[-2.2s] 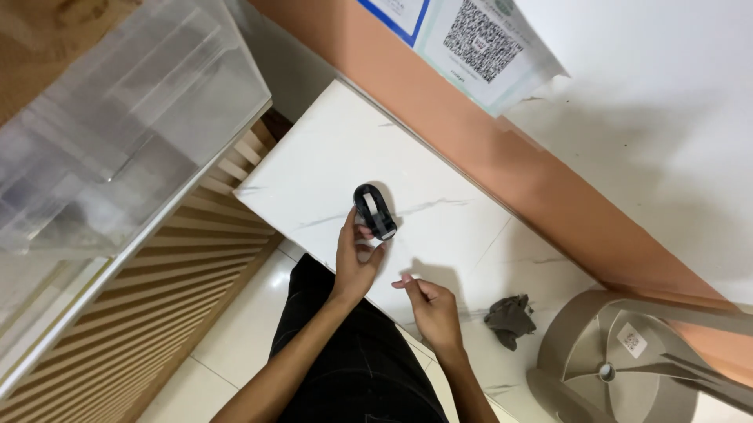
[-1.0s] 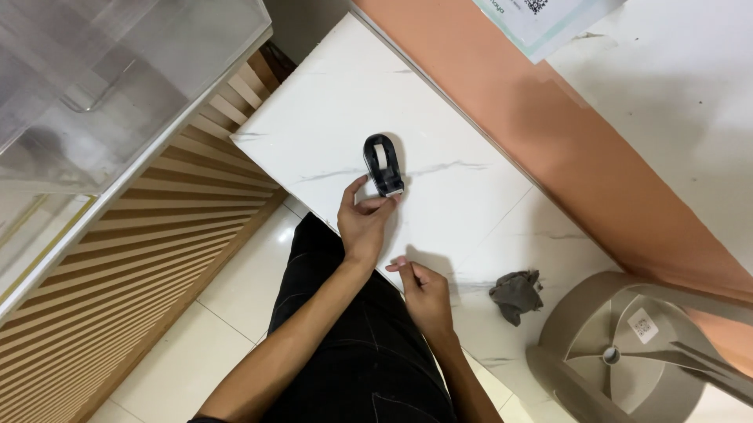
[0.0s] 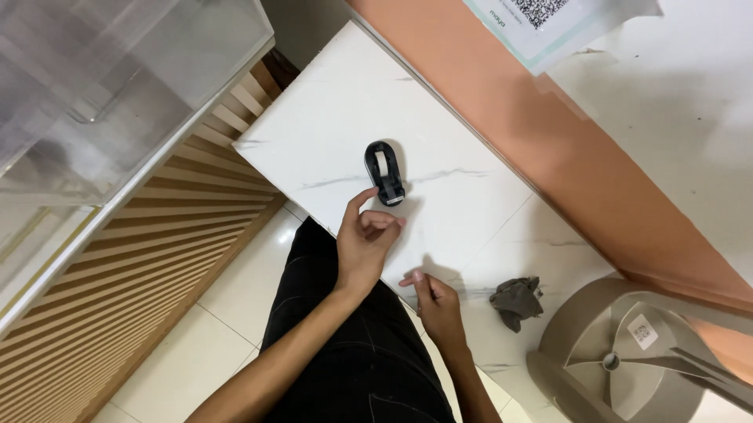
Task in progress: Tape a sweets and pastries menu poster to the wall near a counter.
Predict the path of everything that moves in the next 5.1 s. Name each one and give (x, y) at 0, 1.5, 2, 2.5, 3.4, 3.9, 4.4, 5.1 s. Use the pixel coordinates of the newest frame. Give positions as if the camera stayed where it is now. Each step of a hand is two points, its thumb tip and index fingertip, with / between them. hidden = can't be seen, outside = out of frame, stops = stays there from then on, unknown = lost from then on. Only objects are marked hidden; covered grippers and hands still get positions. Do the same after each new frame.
strip of clear tape: (414, 276) outside outside hidden hidden hidden hidden hidden

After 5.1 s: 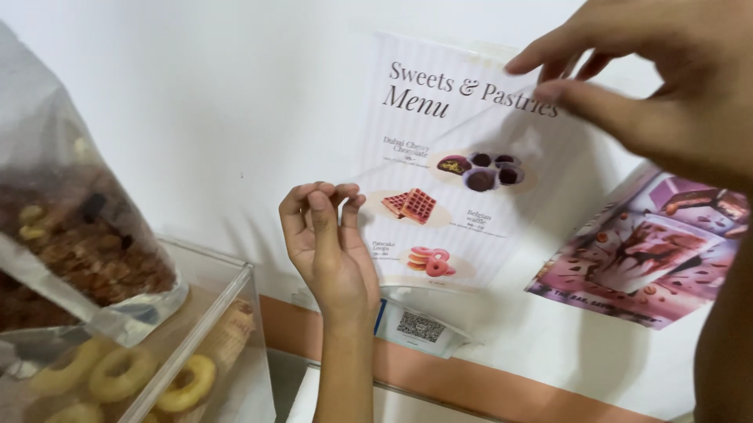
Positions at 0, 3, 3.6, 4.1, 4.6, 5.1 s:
strip of clear tape: (447, 139) (347, 109) (345, 129) (352, 127) (359, 108) (359, 108)
left hand: (319, 201)/(316, 189) (313, 226)/(327, 207) (319, 231)/(327, 211) (333, 230)/(319, 214) (396, 180)/(370, 138) (450, 140)/(465, 94)

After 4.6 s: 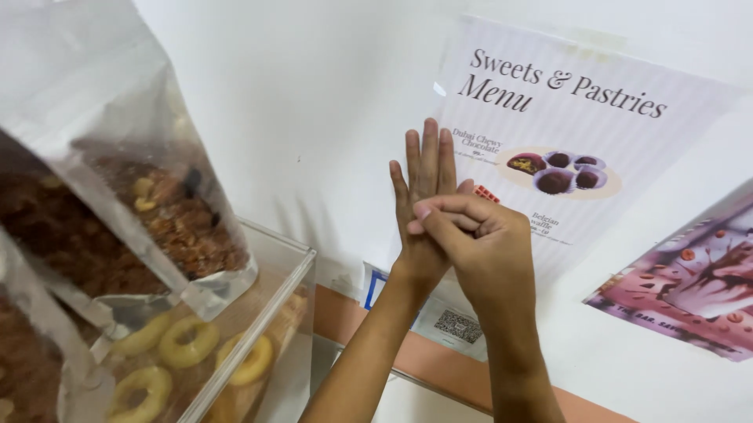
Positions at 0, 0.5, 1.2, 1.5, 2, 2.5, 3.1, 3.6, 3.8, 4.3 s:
left hand: (465, 179)/(444, 132) (531, 139)/(557, 91) (530, 123)/(527, 57) (527, 121)/(492, 54) (506, 170)/(512, 116) (559, 216)/(520, 151) (525, 247)/(450, 192) (477, 183)/(463, 127) (496, 165)/(504, 88) (476, 196)/(468, 156)
right hand: (427, 211)/(420, 205) (401, 213)/(402, 209) (403, 211)/(407, 208) (403, 212)/(408, 207) (408, 212)/(436, 195) (404, 217)/(434, 200) (423, 205)/(441, 209) (409, 208)/(441, 204) (404, 210)/(437, 208) (409, 214)/(444, 210)

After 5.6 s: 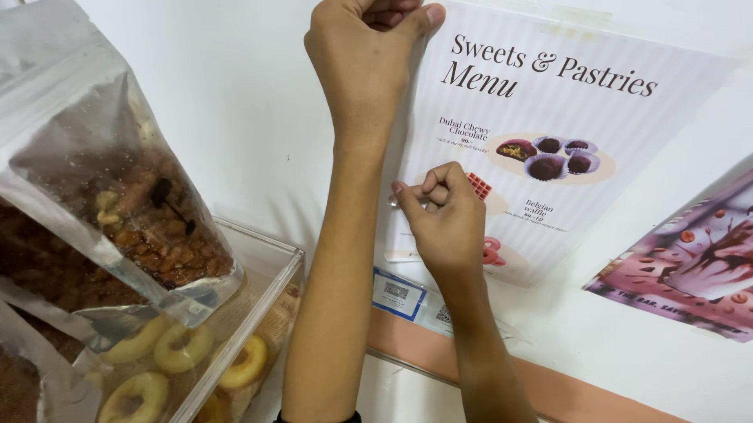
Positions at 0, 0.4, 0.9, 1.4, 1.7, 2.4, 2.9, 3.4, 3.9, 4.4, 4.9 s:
left hand: (436, 6)/(415, 5) (426, 38)/(415, 37) (411, 63)/(407, 77) (422, 54)/(411, 80) (417, 85)/(409, 106) (408, 165)/(399, 160) (405, 179)/(399, 178) (398, 206)/(388, 203) (421, 227)/(406, 217) (584, 99)/(534, 21) (566, 47)/(459, 9)
right hand: (399, 186)/(426, 193) (400, 190)/(421, 199) (400, 196)/(422, 204) (399, 191)/(426, 200) (401, 191)/(428, 199) (398, 203)/(426, 208) (403, 200)/(428, 207) (400, 198)/(427, 198) (398, 205)/(426, 208) (385, 199)/(420, 205) (380, 204)/(418, 202)

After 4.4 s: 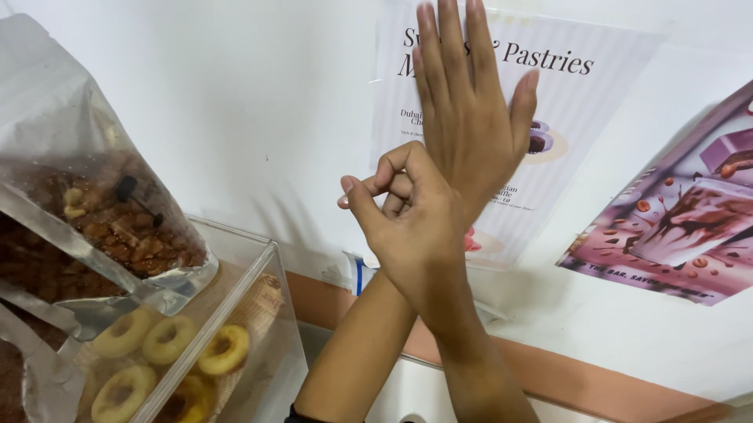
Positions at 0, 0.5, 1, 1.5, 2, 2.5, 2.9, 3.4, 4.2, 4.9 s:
strip of clear tape: (376, 80) (376, 80) (376, 80) (376, 80) (369, 66) (376, 48) (375, 46) (385, 41) (380, 42) (388, 28)
left hand: (531, 80)/(476, 9) (506, 32)/(406, 1) (499, 81)/(416, 44) (337, 221)/(349, 209) (335, 17)/(358, 28) outside outside outside outside outside
right hand: (348, 181)/(380, 185) (344, 186)/(378, 182) (349, 187)/(379, 182) (364, 192)/(392, 189) (372, 174)/(400, 175) (370, 174)/(395, 174) (416, 184)/(421, 175) (568, 35)/(575, 54) (563, 54)/(564, 69) (561, 59)/(564, 73)

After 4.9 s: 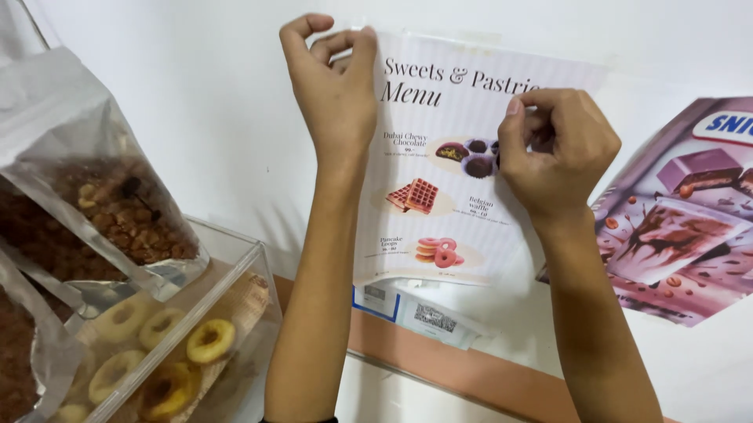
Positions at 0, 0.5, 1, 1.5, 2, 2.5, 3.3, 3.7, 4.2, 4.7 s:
strip of clear tape: (369, 76) (366, 94) (351, 104) (326, 121) (341, 148) (337, 151) (337, 164) (340, 160) (329, 153) (328, 149)
left hand: (368, 30)/(328, 22) (374, 55)/(328, 13) (372, 78)/(317, 15) (342, 107)/(321, 86) (341, 194)/(355, 192) (338, 190)/(343, 194) (323, 184)/(309, 178) (335, 190)/(320, 188) (300, 151)/(284, 151) (314, 158)/(292, 158)
right hand: (521, 100)/(524, 111) (519, 105)/(523, 118) (423, 154)/(438, 92) (390, 152)/(382, 98) (391, 152)/(378, 96) (391, 158)/(377, 100) (385, 165)/(374, 136) (380, 165)/(372, 143) (385, 172)/(361, 158) (385, 174)/(365, 159)

